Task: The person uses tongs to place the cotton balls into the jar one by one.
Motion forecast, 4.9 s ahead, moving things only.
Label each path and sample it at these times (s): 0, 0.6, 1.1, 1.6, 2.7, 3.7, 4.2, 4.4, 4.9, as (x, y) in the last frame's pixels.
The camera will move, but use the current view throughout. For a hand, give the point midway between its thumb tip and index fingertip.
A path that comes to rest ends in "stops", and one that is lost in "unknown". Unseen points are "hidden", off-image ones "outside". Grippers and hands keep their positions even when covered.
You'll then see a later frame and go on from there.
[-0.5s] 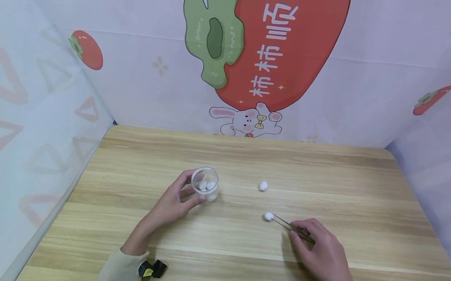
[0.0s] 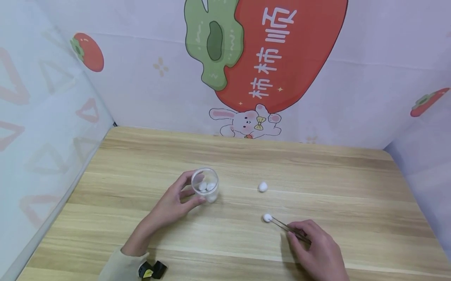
metal tweezers: (290, 229) (290, 229) (287, 226) (282, 221) (268, 206) (255, 196) (246, 192) (243, 190) (240, 189)
white cotton ball: (267, 218) (267, 216) (264, 214) (259, 210) (244, 195) (229, 185) (220, 182) (217, 181) (215, 179)
right hand: (288, 233) (288, 232) (285, 230) (281, 225) (267, 209) (253, 199) (245, 195) (242, 194) (239, 192)

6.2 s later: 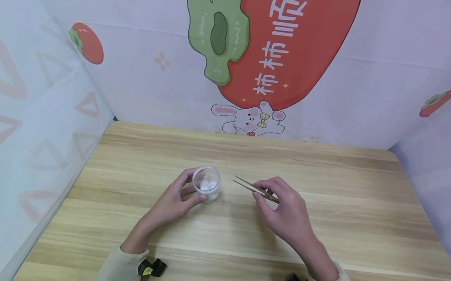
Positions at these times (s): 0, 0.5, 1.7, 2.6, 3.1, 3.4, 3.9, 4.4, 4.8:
metal tweezers: (256, 190) (264, 194) (286, 198) (284, 196) (284, 195) (283, 196) (282, 195) (281, 194) (276, 195)
white cotton ball: (265, 185) (265, 185) (265, 185) (265, 185) (263, 186) (262, 185) (261, 184) (260, 182) (254, 181)
right hand: (255, 193) (263, 197) (285, 199) stops

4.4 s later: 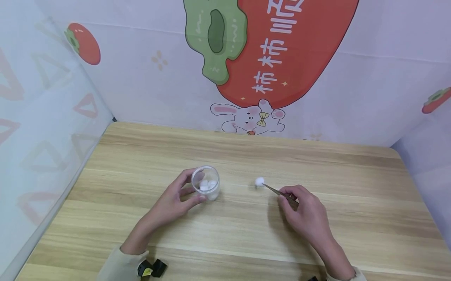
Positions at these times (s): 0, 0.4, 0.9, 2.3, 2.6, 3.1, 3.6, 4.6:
metal tweezers: (281, 194) (276, 194) (263, 190) (243, 188) stops
white cotton ball: (259, 182) (253, 180) (238, 176) (216, 176) (217, 174) (216, 173) (217, 174) (210, 183)
right hand: (280, 198) (275, 197) (263, 193) (243, 191) stops

